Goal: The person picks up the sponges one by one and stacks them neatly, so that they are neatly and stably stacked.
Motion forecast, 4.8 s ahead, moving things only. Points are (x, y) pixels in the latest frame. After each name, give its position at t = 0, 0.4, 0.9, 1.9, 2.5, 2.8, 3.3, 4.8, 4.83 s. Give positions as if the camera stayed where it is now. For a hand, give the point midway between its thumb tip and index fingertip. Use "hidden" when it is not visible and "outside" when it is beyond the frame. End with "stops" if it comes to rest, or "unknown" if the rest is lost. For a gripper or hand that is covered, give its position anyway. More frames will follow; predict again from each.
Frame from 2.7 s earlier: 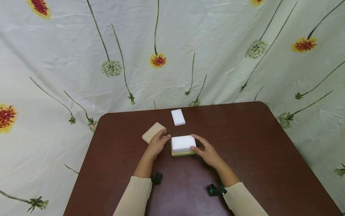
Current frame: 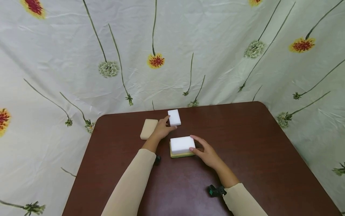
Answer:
white rectangular sponge: (174, 118) (174, 118) (172, 120) (171, 120) (172, 120) (172, 120) (175, 126) (182, 140) (182, 140)
left hand: (167, 120) (170, 123) (166, 125) (162, 123) (161, 123) (160, 123) (160, 127) (167, 141) (167, 141)

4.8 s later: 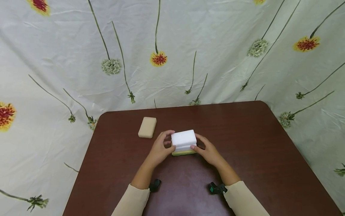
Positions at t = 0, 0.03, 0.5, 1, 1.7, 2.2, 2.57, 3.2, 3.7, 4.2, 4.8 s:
left hand: (169, 139) (169, 139) (169, 141) (169, 140) (169, 141) (169, 141) (169, 141) (169, 140) (156, 130) (147, 128) (140, 128)

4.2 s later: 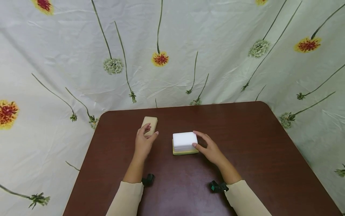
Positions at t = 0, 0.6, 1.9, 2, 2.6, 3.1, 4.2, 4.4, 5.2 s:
beige rectangular sponge: (149, 125) (149, 126) (148, 127) (149, 128) (148, 128) (148, 128) (156, 124) (158, 124) (174, 132)
left hand: (148, 127) (141, 128) (138, 132) (138, 133) (137, 133) (136, 133) (140, 128) (142, 128) (157, 132)

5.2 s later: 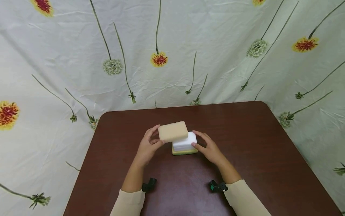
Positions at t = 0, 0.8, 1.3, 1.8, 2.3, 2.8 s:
beige rectangular sponge: (173, 131) (183, 135) stops
left hand: (156, 132) (166, 135) stops

